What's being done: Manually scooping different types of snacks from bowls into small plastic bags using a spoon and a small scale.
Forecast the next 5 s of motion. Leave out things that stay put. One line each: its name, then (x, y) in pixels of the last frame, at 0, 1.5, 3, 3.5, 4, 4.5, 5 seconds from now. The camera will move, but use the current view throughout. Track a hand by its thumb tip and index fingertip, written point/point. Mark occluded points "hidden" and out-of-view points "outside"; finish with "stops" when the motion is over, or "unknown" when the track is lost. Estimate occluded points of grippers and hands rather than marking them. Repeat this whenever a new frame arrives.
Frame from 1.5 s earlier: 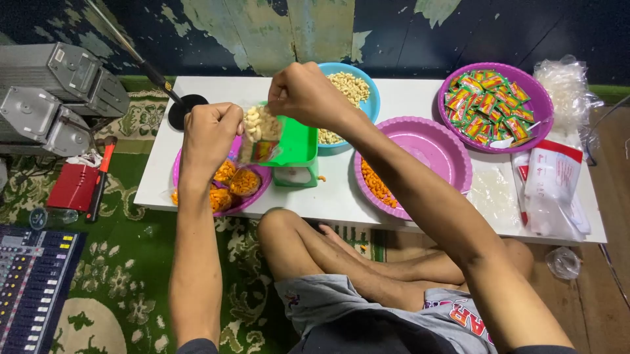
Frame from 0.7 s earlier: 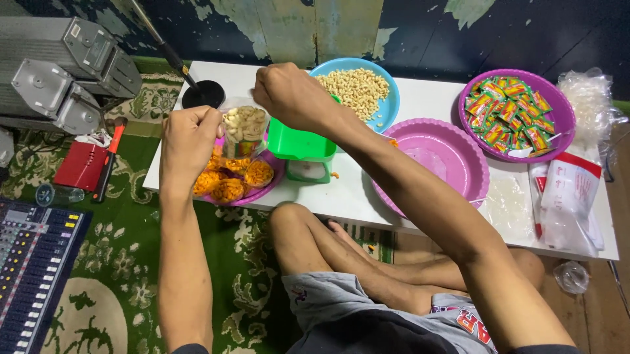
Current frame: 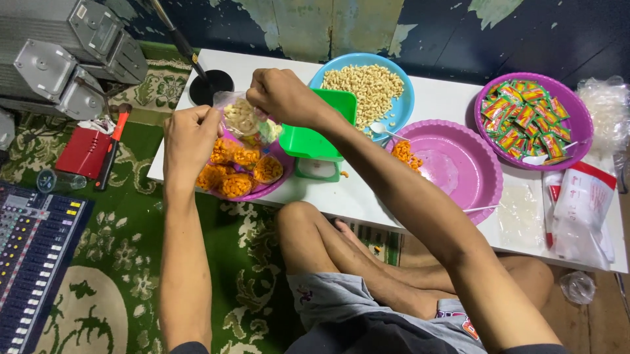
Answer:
small clear bag filled with pale snacks and a sachet: (247, 121) (274, 133) (234, 110) (208, 121) (200, 125) (204, 127) (216, 124)
left hand: (215, 120)/(220, 142) (253, 118)/(263, 117) (208, 104)/(213, 109) (183, 121)/(188, 123) (175, 128)/(182, 132) (174, 128)/(180, 132) (172, 115)/(181, 132)
right hand: (254, 97)/(263, 102) (272, 107)/(280, 102) (254, 104)/(258, 93) (230, 119)/(229, 107) (224, 120)/(229, 112) (232, 120)/(236, 112) (228, 113)/(233, 107)

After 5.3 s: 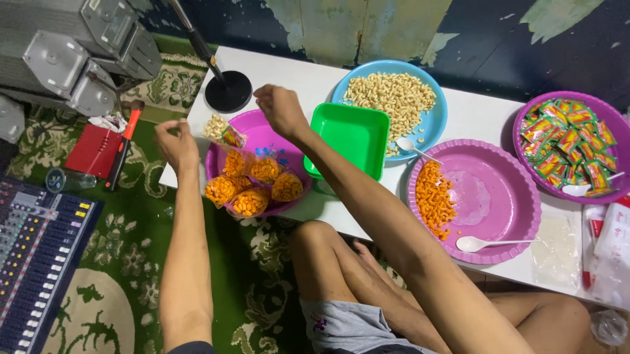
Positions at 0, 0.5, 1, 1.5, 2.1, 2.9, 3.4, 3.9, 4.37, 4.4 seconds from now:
cloudy clear plastic wrapper: (555, 248) (555, 248) (555, 248) (555, 248) (525, 229) (540, 235) (536, 243) (516, 256) (530, 232) (529, 234)
left hand: (179, 120)/(175, 124) (327, 109)/(332, 92) (490, 221)/(505, 196) (473, 218)/(477, 210) (505, 223)/(507, 215) (530, 241)/(530, 231) (589, 269)/(566, 231) (606, 291)/(611, 265) (616, 240)/(613, 237) (616, 241)/(612, 238)
right hand: (259, 106)/(253, 95) (416, 82)/(431, 52) (601, 210)/(612, 196) outside (566, 260)/(592, 253) (598, 267)/outside (596, 276)/outside (622, 262)/(606, 264) (619, 255)/(624, 247) (624, 255)/(628, 248)

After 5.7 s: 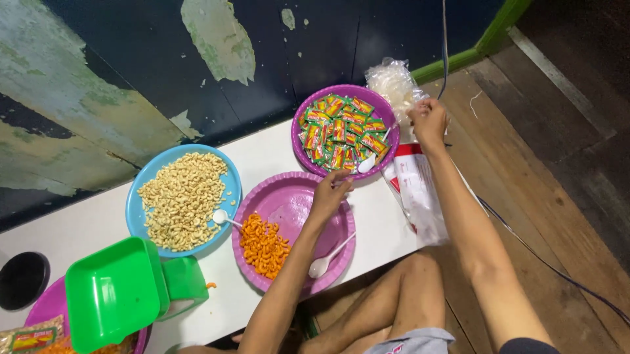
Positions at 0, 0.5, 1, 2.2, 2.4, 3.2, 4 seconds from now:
red-and-white pack of plastic bags: (418, 187) (418, 187) (427, 187) (426, 181) (426, 181) (434, 208) (437, 228)
small clear plastic bag: hidden hidden hidden hidden hidden (411, 207) (342, 260)
left hand: (352, 180)/(349, 173) (347, 185)/(348, 177) (406, 235)/(409, 209) (442, 252)/(450, 231) (431, 231)/(436, 227) (393, 208)/(405, 196) (348, 260)/(336, 240)
right hand: (411, 113)/(416, 105) (412, 104)/(413, 85) (450, 213)/(445, 204) (454, 240)/(465, 227) (454, 241)/(466, 228) (465, 239)/(476, 208) (416, 252)/(439, 232)

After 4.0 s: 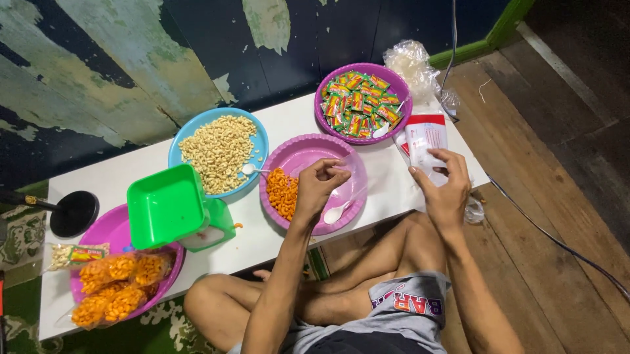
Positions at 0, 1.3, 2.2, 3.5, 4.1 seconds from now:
small clear plastic bag: (348, 177) (315, 201) (308, 205) (306, 194) (301, 203)
left hand: (353, 175)/(344, 162) (306, 197)/(301, 201) (292, 208)/(286, 213) (285, 207)/(290, 204) (280, 208)/(281, 210)
right hand: (409, 167)/(429, 151) (328, 200)/(331, 187) (320, 205)/(322, 200) (326, 191)/(322, 195) (316, 206)/(317, 201)

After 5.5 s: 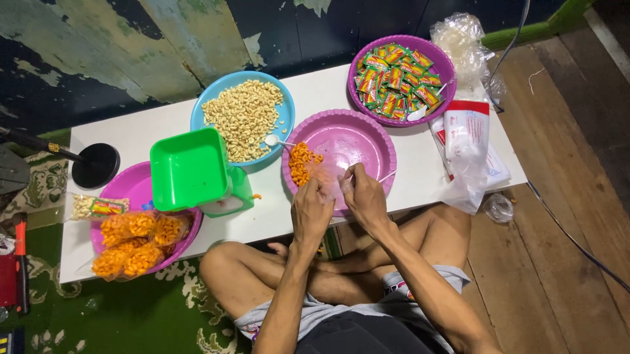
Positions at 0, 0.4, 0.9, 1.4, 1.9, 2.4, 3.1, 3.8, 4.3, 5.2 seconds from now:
small clear plastic bag: (330, 179) (329, 183) (306, 194) (272, 191) (263, 189) (264, 178) (258, 179) (253, 167) (255, 158) (257, 157)
white plastic spoon: (280, 142) (280, 142) (280, 142) (280, 142) (273, 142) (271, 119) (265, 120) (266, 117) (269, 112) (275, 136)
left hand: (329, 199)/(322, 195) (322, 198)/(314, 199) (291, 197)/(287, 201) (259, 192)/(258, 204) (253, 194)/(247, 189) (247, 190)/(254, 176) (249, 188)/(251, 188) (248, 173)/(241, 162) (253, 164)/(242, 153) (258, 164)/(243, 151)
right hand: (341, 179)/(349, 179) (341, 196)/(341, 176) (320, 196)/(318, 174) (287, 182)/(285, 169) (278, 145)/(286, 137) (272, 111)/(276, 119) (267, 111)/(265, 117) (286, 105)/(279, 106) (292, 99)/(284, 100) (290, 114)/(285, 120)

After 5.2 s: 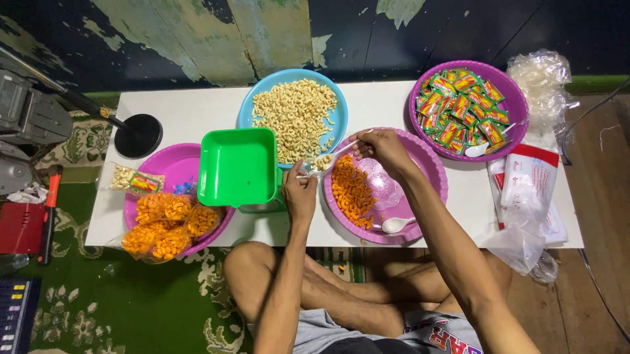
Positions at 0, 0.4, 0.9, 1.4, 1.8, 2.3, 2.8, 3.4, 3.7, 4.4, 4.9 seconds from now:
white plastic spoon: (338, 152) (334, 158) (323, 164) (321, 170) (320, 177) (322, 176) (320, 176) (349, 116) (322, 133) (317, 132) (324, 131)
left hand: (313, 178)/(301, 161) (315, 182)/(303, 160) (315, 185)/(313, 168) (314, 187)/(317, 171) (314, 188)/(307, 168) (316, 189)/(307, 169) (312, 191)/(304, 169) (311, 190)/(301, 168) (309, 191)/(298, 170) (307, 186)/(296, 167) (309, 185)/(297, 164)
right hand: (360, 134)/(353, 139) (346, 146)/(344, 157) (335, 167)/(328, 161) (331, 175)/(326, 171) (331, 181)/(326, 181) (333, 176)/(327, 172) (331, 178)/(324, 177) (362, 112)/(357, 113) (333, 128)/(328, 131) (340, 125)/(332, 126) (351, 125)/(343, 125)

